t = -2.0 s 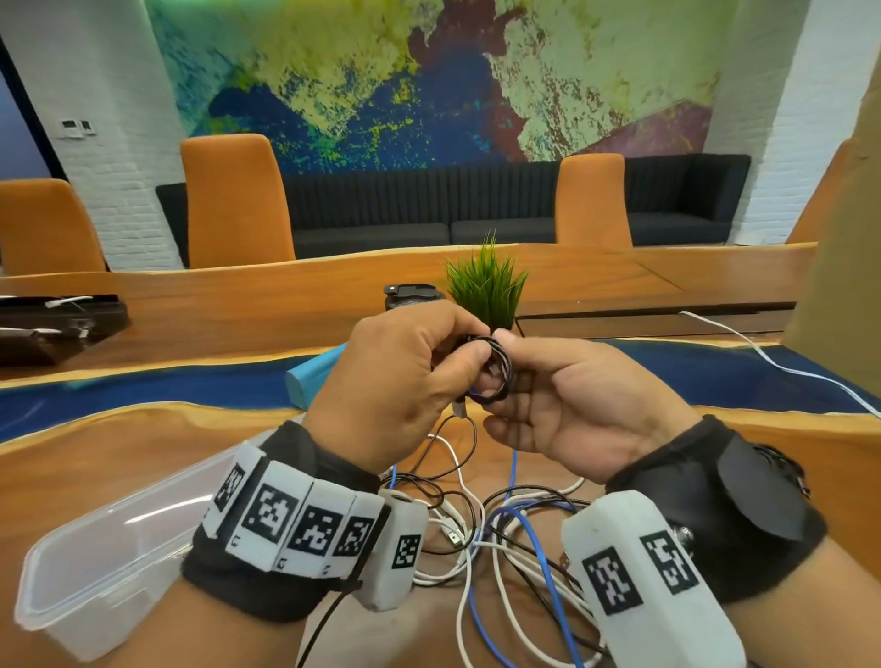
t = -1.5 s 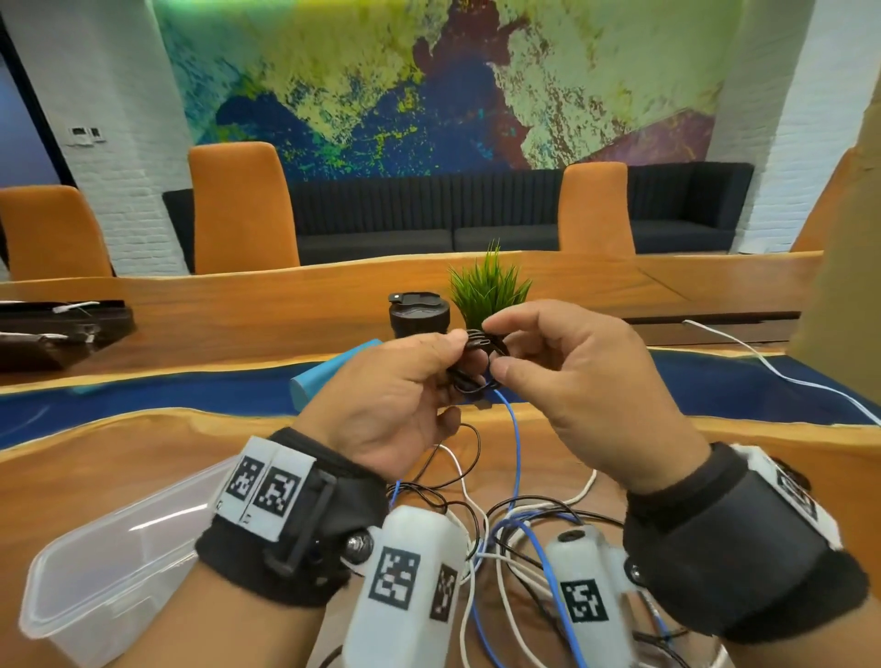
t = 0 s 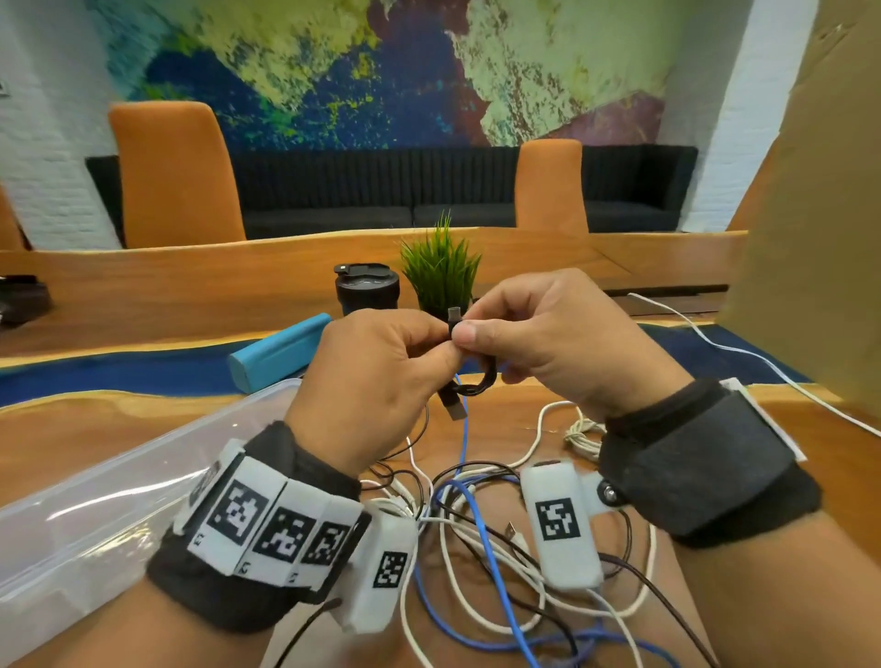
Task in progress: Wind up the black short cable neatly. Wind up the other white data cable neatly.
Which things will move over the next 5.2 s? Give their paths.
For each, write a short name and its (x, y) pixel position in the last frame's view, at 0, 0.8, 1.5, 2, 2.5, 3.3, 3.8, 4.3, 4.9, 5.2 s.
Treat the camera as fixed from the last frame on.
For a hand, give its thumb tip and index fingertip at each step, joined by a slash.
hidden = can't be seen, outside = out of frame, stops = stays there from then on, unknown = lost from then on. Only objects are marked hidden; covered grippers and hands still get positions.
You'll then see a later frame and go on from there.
short black USB cable: (471, 369) (621, 416) (636, 461) stops
white data cable: (530, 452) (530, 452) (656, 578) (637, 379) hidden hidden hidden hidden (443, 229) (447, 154)
left hand: (464, 338)/(466, 353) (369, 260)/(373, 268) (393, 270)/(392, 269) (413, 292)/(420, 294) unknown
right hand: (459, 328)/(463, 332) (638, 397)/(622, 402) (635, 516)/(683, 528) (640, 406)/(645, 407) unknown

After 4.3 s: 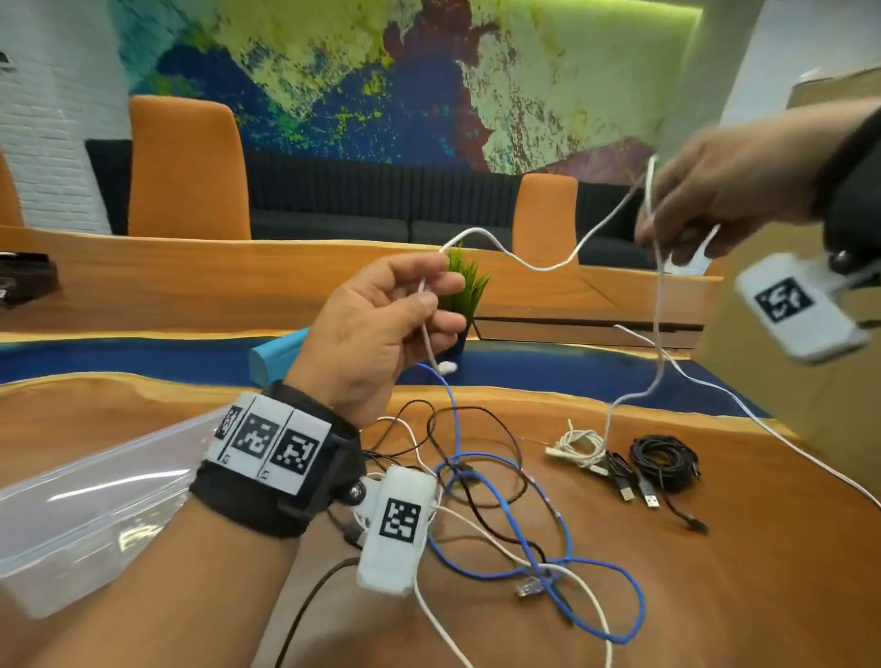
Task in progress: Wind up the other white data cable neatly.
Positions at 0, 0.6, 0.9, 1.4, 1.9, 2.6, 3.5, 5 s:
white data cable: hidden (497, 264) (510, 213) (463, 317) (464, 277) (454, 270) (394, 266) (442, 342)

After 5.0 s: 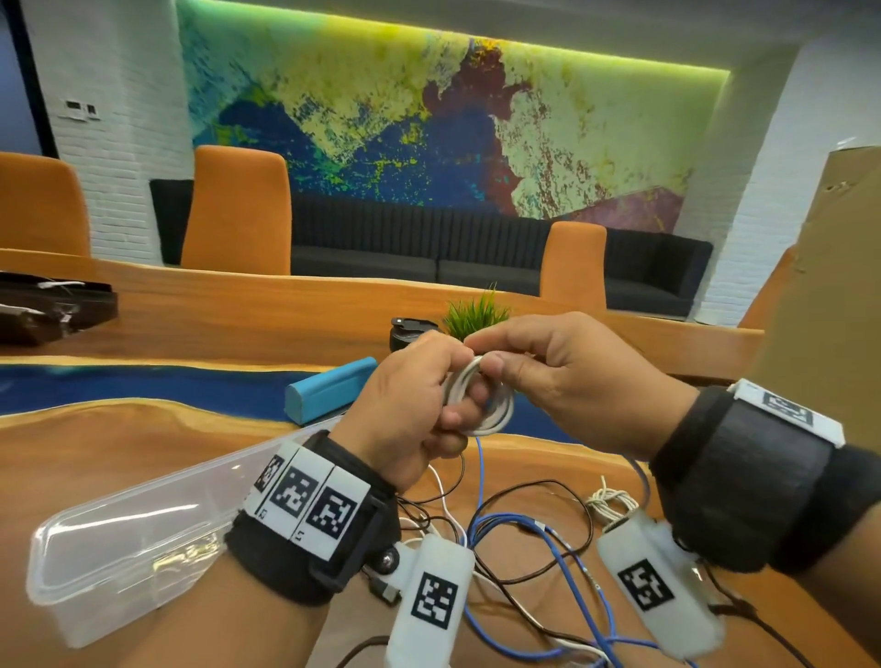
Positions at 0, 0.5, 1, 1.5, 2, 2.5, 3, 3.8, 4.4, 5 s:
white data cable: (482, 395) (488, 379) (443, 374) (508, 396) (518, 396) (469, 369) (488, 405) (517, 381) (447, 343) (529, 406)
left hand: (467, 359)/(485, 378) (477, 362)/(474, 350) (431, 358)/(427, 353) (496, 383)/(495, 371) (509, 385)/(509, 381) (455, 358)/(452, 353) (470, 393)/(480, 393) (500, 375)/(509, 367) (432, 334)/(446, 328) (522, 383)/(528, 403)
right hand: (487, 354)/(459, 353) (497, 339)/(484, 346) (542, 391)/(518, 384) (574, 379)/(557, 371) (558, 369)/(511, 403) (565, 398)/(552, 392) (613, 352)/(600, 344) (543, 391)/(523, 386) (498, 432)/(490, 430) (515, 408)/(530, 421)

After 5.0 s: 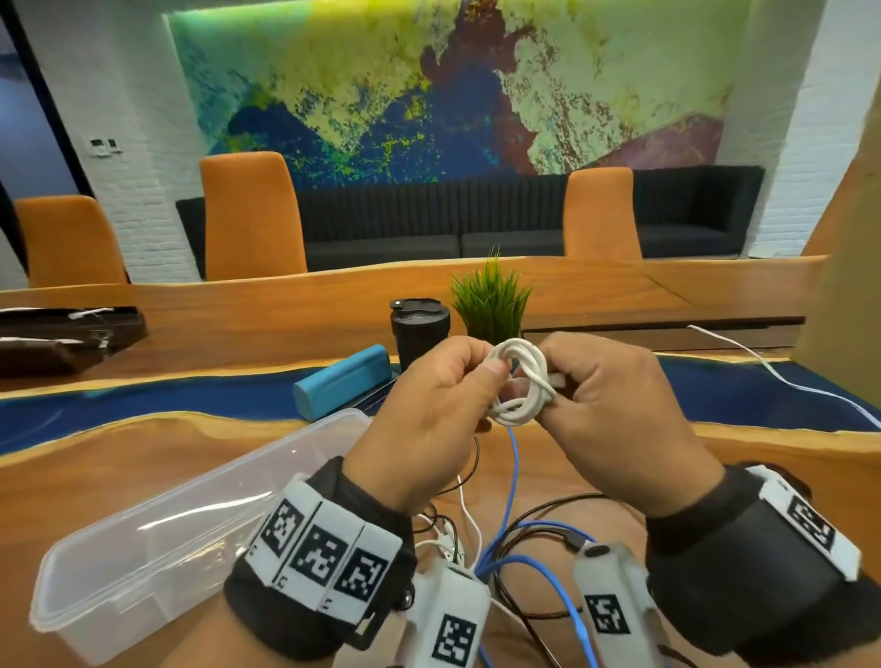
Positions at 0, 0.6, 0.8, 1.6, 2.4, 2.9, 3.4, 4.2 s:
white data cable: (519, 380) (502, 365) (503, 368) (493, 370) (503, 380) (512, 362) (508, 365) (550, 372)
left hand: (506, 355)/(519, 376) (493, 359)/(508, 350) (497, 359)/(519, 355) (474, 369)/(503, 369) (488, 344)/(495, 353) (473, 344)/(499, 325) (475, 355)/(508, 338) (496, 381)/(502, 365)
right hand: (505, 384)/(523, 396) (515, 367)/(506, 337) (520, 368)/(511, 338) (523, 373)/(498, 348) (508, 389)/(503, 378) (530, 366)/(507, 347) (527, 364)/(503, 353) (565, 358)/(554, 356)

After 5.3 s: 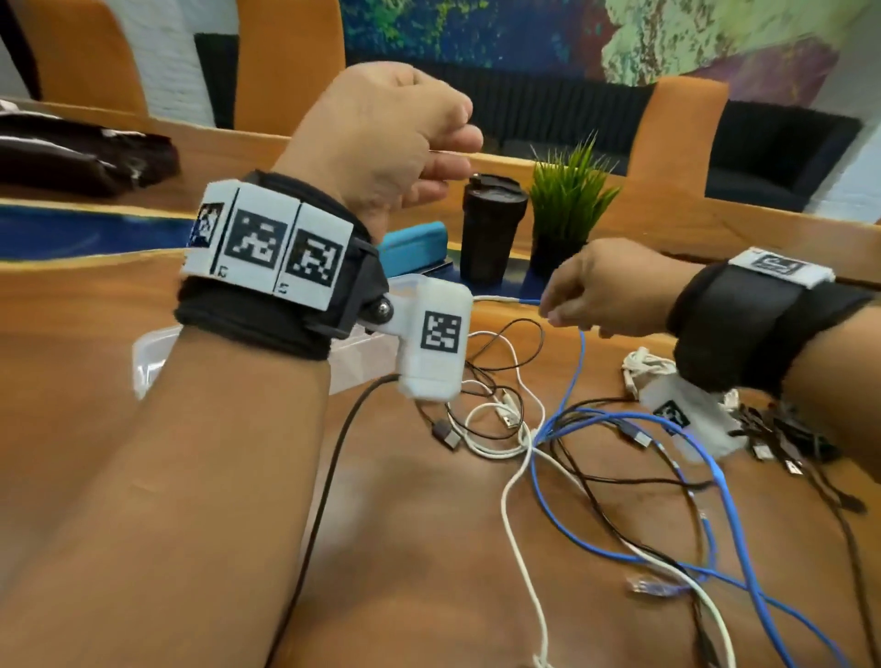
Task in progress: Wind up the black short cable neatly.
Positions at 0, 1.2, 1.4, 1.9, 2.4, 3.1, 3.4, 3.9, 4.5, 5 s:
thin black USB cable: (498, 372) (535, 282) (557, 305) (609, 293) (659, 236) (611, 282) (598, 298) (627, 150) (617, 284) (600, 215)
blue ethernet cable: (606, 420) (567, 407) (567, 407) (580, 398) (579, 405) (602, 406) stops
left hand: (459, 105)/(475, 109) (456, 100)/(473, 97) (531, 217)/(552, 198) (531, 178)/(525, 208) (555, 244)/(554, 241) (577, 191)/(593, 205) (625, 171)/(632, 208) outside (626, 152)/(649, 182) (597, 118)/(626, 118)
right hand: (550, 314)/(544, 316) (530, 227)/(514, 218) (538, 231)/(522, 230) (637, 241)/(624, 250) (707, 190)/(693, 170) (662, 262)/(663, 200) (647, 223)/(627, 212) (699, 224)/(680, 223) (638, 244)/(682, 115) (641, 225)/(618, 221)

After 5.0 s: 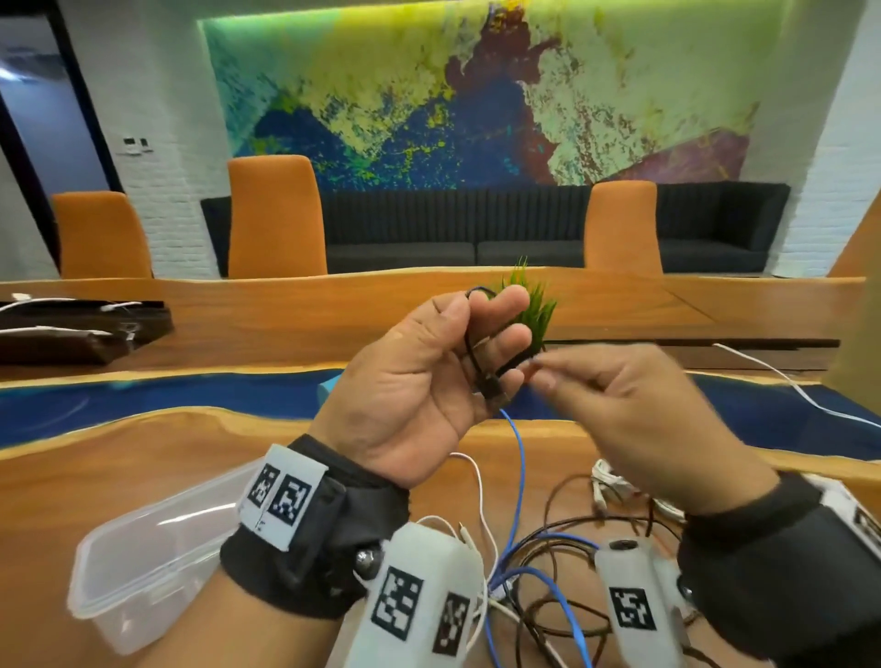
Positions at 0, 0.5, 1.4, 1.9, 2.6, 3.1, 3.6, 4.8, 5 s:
thin black USB cable: (502, 365) (543, 377) (535, 367) (536, 391) (455, 339) (515, 352) (487, 355) (519, 386) (518, 386)
left hand: (463, 305)/(486, 303) (532, 376)/(558, 394) (521, 361)/(548, 385) (516, 382)/(522, 397) (372, 319)/(379, 332) (492, 336)/(499, 362) (481, 327)/(511, 342) (517, 371)/(530, 401) (513, 362)/(510, 379)
right hand: (533, 376)/(511, 376) (579, 324)/(577, 328) (574, 338)/(549, 333) (556, 398)/(534, 392) (618, 363)/(611, 346) (526, 366)/(511, 362) (504, 409)/(489, 419) (552, 364)/(526, 362) (539, 373)/(509, 335)

